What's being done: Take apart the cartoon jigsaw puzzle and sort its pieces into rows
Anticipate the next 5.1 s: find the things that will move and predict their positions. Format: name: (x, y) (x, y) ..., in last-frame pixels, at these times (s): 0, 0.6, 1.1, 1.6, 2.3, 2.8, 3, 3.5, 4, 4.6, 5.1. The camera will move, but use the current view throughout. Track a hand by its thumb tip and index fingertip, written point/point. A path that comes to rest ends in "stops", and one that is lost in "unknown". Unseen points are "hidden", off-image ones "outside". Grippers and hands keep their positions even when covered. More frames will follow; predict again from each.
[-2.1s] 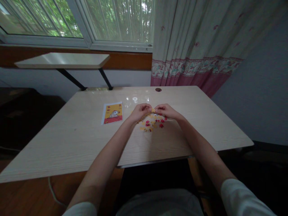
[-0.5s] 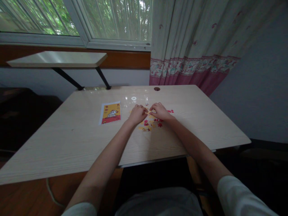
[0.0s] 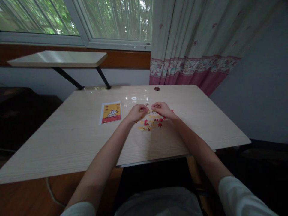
pile of jigsaw pieces: (150, 121) (150, 121) (150, 121) (150, 121) (143, 121) (134, 124) (134, 123) (134, 123) (118, 126) (99, 127) (95, 126)
left hand: (146, 111)/(149, 111) (135, 104)/(137, 103) (146, 107)/(147, 105) (139, 107)/(140, 105) (108, 121)/(108, 117) (114, 115)/(114, 111) (117, 130)/(116, 119) (131, 118)/(131, 112) (123, 137)/(110, 121) (102, 132)/(88, 123) (116, 124)/(114, 115)
right hand: (152, 108)/(151, 108) (153, 109)/(152, 108) (149, 108)/(148, 108) (169, 105)/(169, 100) (139, 111)/(139, 104) (125, 120)/(123, 112) (148, 124)/(145, 110) (136, 133)/(137, 112) (117, 134)/(116, 115) (101, 125)/(97, 120) (138, 134)/(136, 131)

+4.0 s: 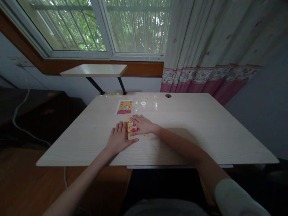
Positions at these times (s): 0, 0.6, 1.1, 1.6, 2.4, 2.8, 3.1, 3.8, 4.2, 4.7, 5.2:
pile of jigsaw pieces: (132, 128) (116, 128) (113, 127) (121, 126) (113, 129) (113, 130) (113, 132) (113, 131) (111, 130) stops
cartoon reference card: (125, 107) (125, 107) (125, 107) (125, 107) (125, 107) (125, 107) (125, 107) (125, 107) (123, 107) (112, 110) (113, 110)
left hand: (136, 140)/(125, 123) (118, 132)/(108, 123) (130, 126)/(129, 118) (122, 127)/(121, 120) (115, 136)/(111, 120) (112, 128)/(110, 120) (112, 128)/(112, 121) (112, 129)/(113, 121) (104, 124)/(105, 123) (106, 125)/(108, 123) (96, 127)/(97, 124)
right hand: (131, 136)/(130, 119) (118, 126)/(115, 121) (150, 138)/(148, 135) (128, 133)/(127, 132) (119, 130)/(114, 122) (115, 129)/(115, 121) (117, 143)/(116, 123) (116, 139)/(115, 124) (123, 116)/(125, 112) (116, 120)/(117, 115) (123, 128)/(123, 121)

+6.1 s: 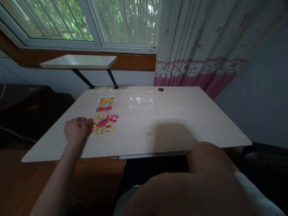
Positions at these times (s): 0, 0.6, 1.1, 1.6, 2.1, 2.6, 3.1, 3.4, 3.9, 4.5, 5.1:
left hand: (85, 118)/(84, 119) (148, 109)/(146, 107) (151, 114)/(145, 105) unknown

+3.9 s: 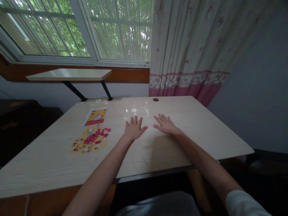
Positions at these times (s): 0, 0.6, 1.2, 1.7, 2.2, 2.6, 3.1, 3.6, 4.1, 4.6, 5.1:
pile of jigsaw pieces: (91, 139) (91, 139) (91, 139) (91, 139) (91, 139) (91, 139) (91, 139) (91, 139) (92, 141) (101, 141) (106, 138)

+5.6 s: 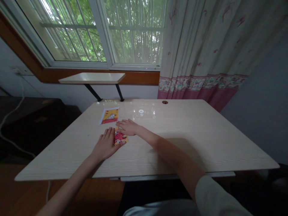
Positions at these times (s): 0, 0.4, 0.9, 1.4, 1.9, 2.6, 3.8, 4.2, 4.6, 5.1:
pile of jigsaw pieces: (120, 136) (126, 136) (148, 133) (163, 132) (159, 133) stops
cartoon reference card: (110, 116) (110, 116) (110, 116) (110, 116) (110, 116) (110, 116) (111, 116) (141, 112) (154, 113) (152, 112)
left hand: (123, 141)/(114, 129) (129, 141)/(122, 128) (150, 139)/(146, 125) (163, 135)/(160, 124) (134, 121)/(133, 121) (152, 130)/(152, 127) (117, 120)/(112, 120) (145, 123)/(144, 120) (144, 120)/(145, 120) (148, 121)/(149, 118)
right hand: (116, 131)/(116, 127) (126, 133)/(124, 128) (150, 134)/(147, 128) (164, 121)/(160, 124) (176, 128)/(172, 121) (170, 133)/(166, 125) (165, 132)/(161, 126) (167, 128)/(164, 123) (170, 125)/(166, 122) (157, 119)/(155, 116)

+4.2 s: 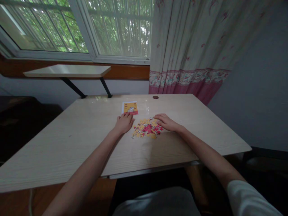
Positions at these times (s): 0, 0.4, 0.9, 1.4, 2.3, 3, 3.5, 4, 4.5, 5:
pile of jigsaw pieces: (147, 128) (147, 128) (147, 128) (147, 128) (142, 130) (134, 131) (139, 131) stops
cartoon reference card: (130, 109) (143, 109) (141, 107) (138, 106) (138, 109) stops
left hand: (134, 119)/(133, 116) (133, 117)/(134, 116) (137, 117)/(138, 114) (133, 116)/(134, 114) (132, 119)/(132, 113) (131, 122)/(132, 117) (128, 121)/(130, 117) (130, 123)/(132, 119) (130, 123)/(131, 119) (144, 122)/(145, 122)
right hand: (157, 122)/(153, 119) (159, 120)/(156, 117) (146, 115)/(145, 111) (143, 111)/(142, 109) (148, 143)/(142, 121) (136, 140)/(132, 126) (153, 120)/(150, 117) (152, 123)/(151, 121) (152, 123)/(150, 121) (150, 121)/(149, 118)

